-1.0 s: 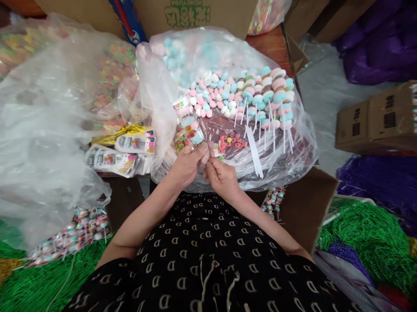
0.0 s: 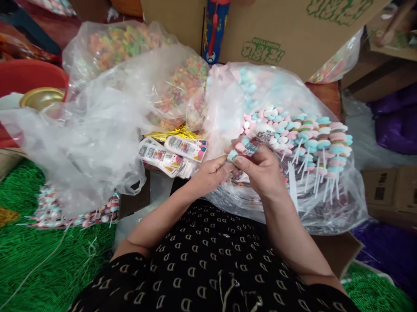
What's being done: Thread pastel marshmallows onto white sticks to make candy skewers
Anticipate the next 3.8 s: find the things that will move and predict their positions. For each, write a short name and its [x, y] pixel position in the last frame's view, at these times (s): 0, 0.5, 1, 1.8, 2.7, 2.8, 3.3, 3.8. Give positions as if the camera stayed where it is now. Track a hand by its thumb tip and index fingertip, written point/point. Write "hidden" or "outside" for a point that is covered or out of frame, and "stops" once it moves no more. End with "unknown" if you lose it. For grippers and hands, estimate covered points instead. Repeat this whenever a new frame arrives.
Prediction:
marshmallow skewer in printed clear wrapper: [248, 146] [130, 114] [131, 120] [195, 121] [222, 138] [219, 135] [216, 127] [220, 137]
gold twist tie: hidden hidden hidden [194, 143] [211, 160] [211, 158] [210, 148] [222, 162]
left hand: [240, 161]/[232, 173] [148, 129]/[156, 145] [148, 129]/[153, 146] [198, 140]/[191, 154] [215, 148]/[203, 173] [215, 145]/[207, 171] [213, 139]/[210, 158] [219, 138]/[226, 145]
right hand: [230, 155]/[231, 148] [183, 134]/[174, 131] [185, 125]/[183, 130] [198, 142]/[193, 142] [211, 159]/[206, 159] [210, 154]/[210, 157] [212, 147]/[212, 153] [230, 157]/[227, 163]

